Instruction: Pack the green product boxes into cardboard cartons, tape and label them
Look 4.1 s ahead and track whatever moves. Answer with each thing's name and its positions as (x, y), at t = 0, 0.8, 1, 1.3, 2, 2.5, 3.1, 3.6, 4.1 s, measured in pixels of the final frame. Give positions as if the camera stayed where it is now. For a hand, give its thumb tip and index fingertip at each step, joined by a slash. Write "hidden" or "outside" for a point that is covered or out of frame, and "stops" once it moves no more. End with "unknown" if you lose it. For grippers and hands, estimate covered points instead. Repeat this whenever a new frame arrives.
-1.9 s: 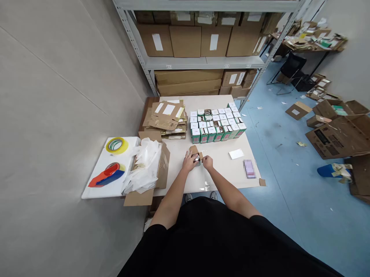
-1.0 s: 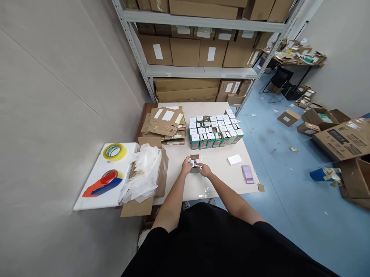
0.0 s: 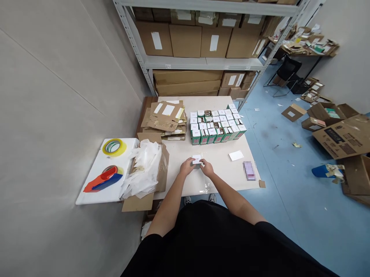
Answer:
small green product box with white lid: (197, 162) (189, 156) stops
orange and blue tape dispenser: (105, 178) (105, 178) (105, 178) (105, 178) (112, 180) (109, 175) (184, 146) (228, 161) (239, 177)
left hand: (194, 166)/(196, 160) (188, 162)/(187, 152) (183, 158)/(181, 147) (173, 154)/(168, 143) (89, 206)/(76, 201) (60, 237)/(51, 234) (145, 161)/(141, 154) (202, 153)/(199, 148) (212, 166)/(209, 160)

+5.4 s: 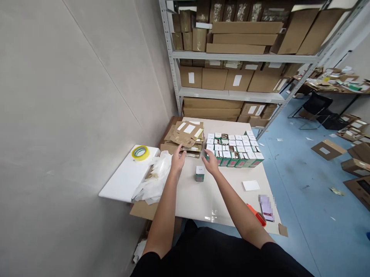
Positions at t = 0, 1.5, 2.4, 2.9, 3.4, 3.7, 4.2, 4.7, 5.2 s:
brown cardboard carton with white labels: (188, 132) (186, 130) (221, 134) (229, 169) (223, 196) (226, 190) (231, 188) (225, 192) (212, 194)
left hand: (186, 151)/(183, 144) (174, 135)/(175, 134) (206, 150)/(206, 141) (216, 186)/(215, 179) (213, 206)/(212, 200) (221, 197)/(218, 193) (224, 186)/(219, 180) (214, 177)/(211, 173) (205, 190)/(202, 179)
right hand: (204, 156)/(203, 149) (193, 143)/(196, 134) (224, 157)/(229, 149) (239, 195)/(240, 185) unknown

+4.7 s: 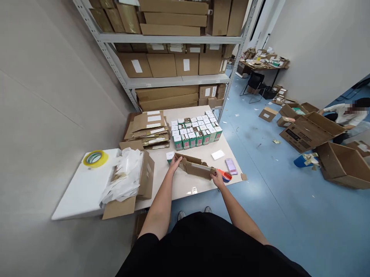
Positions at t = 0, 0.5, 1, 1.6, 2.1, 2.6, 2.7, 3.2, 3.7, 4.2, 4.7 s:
brown cardboard carton with white labels: (195, 167) (185, 173) (185, 172) (185, 174) (186, 174) (186, 174) (187, 175) (184, 174) (187, 174) (182, 179) (189, 174)
left hand: (181, 158)/(179, 156) (177, 172)/(173, 164) (175, 171)/(171, 166) (175, 172)/(173, 168) (175, 173)/(174, 170) (176, 175)/(174, 171) (176, 175)/(174, 171) (175, 175)/(172, 171) (178, 174)/(175, 171) (173, 181)/(171, 179) (182, 175)/(178, 175)
right hand: (209, 175)/(209, 171) (198, 177)/(198, 168) (195, 178)/(197, 166) (193, 176)/(195, 169) (193, 175)/(201, 167) (194, 176)/(199, 169) (194, 177)/(199, 169) (192, 175)/(196, 168) (195, 177)/(199, 170) (191, 180)/(195, 173) (205, 172)/(207, 165)

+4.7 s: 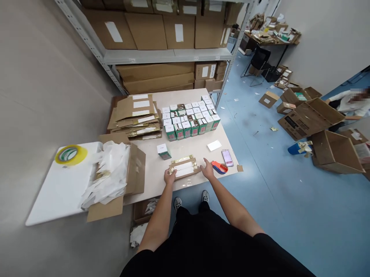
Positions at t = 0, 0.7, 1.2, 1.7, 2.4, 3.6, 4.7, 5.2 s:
orange and blue tape dispenser: (219, 167) (219, 168) (219, 159) (192, 163) (191, 166) (190, 165) stops
right hand: (201, 166)/(202, 158) (218, 172)/(219, 169) (220, 163)/(218, 161) (192, 170)/(190, 164) (191, 173)/(190, 167) (191, 171)/(189, 168) (193, 163)/(190, 161) (192, 164)/(190, 163)

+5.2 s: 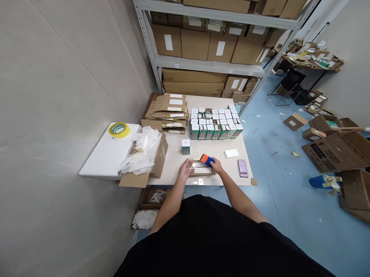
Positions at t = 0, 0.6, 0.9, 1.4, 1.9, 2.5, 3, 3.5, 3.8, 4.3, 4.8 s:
orange and blue tape dispenser: (207, 160) (208, 165) (206, 165) (203, 165) (203, 165) (204, 165) (208, 163) (223, 165) (236, 165) stops
brown cardboard carton with white labels: (201, 168) (201, 168) (201, 168) (198, 167) (198, 168) (201, 169) (204, 167) (206, 166) (207, 165) stops
left hand: (188, 158)/(188, 158) (187, 161)/(186, 161) (184, 165)/(184, 165) (185, 167)/(185, 168) (189, 166)/(186, 164) (193, 176)/(195, 160) (195, 173)/(199, 158) (196, 172)/(198, 158) (196, 172)/(198, 158) (194, 172)/(204, 159) (205, 175)/(210, 160)
right hand: (210, 162)/(208, 161) (209, 163)/(210, 164) (205, 164)/(208, 165) (202, 164)/(205, 164) (202, 164)/(205, 164) (205, 167)/(211, 168) (208, 164)/(213, 164) (224, 165)/(230, 167) (238, 166)/(244, 168) (238, 168)/(243, 168) (237, 169)/(242, 169)

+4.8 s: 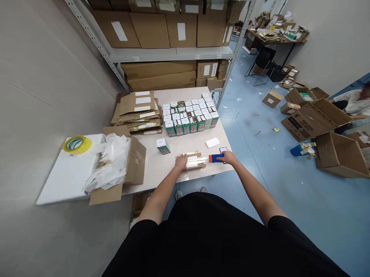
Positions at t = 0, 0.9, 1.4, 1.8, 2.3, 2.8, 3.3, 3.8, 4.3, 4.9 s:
orange and blue tape dispenser: (217, 158) (206, 159) (211, 162) (213, 157) stops
brown cardboard carton with white labels: (191, 162) (191, 161) (191, 161) (191, 160) (191, 159) (192, 158) (190, 160) (189, 161) (190, 154) (189, 151)
left hand: (187, 172)/(190, 155) (186, 170)/(191, 160) (186, 171)/(191, 161) (188, 171)/(192, 160) (186, 169)/(190, 160) (186, 169)/(190, 160) (190, 169)/(190, 159) (180, 162)/(180, 164) (179, 158)/(176, 157) (184, 162)/(175, 152)
right hand: (217, 159)/(222, 158) (206, 158)/(209, 158) (211, 162)/(213, 163) (215, 163)/(213, 162) (227, 153)/(231, 150) (227, 153)/(231, 150) (198, 162)/(200, 157) (198, 163)/(199, 165) (202, 154)/(203, 155) (204, 159)/(202, 153)

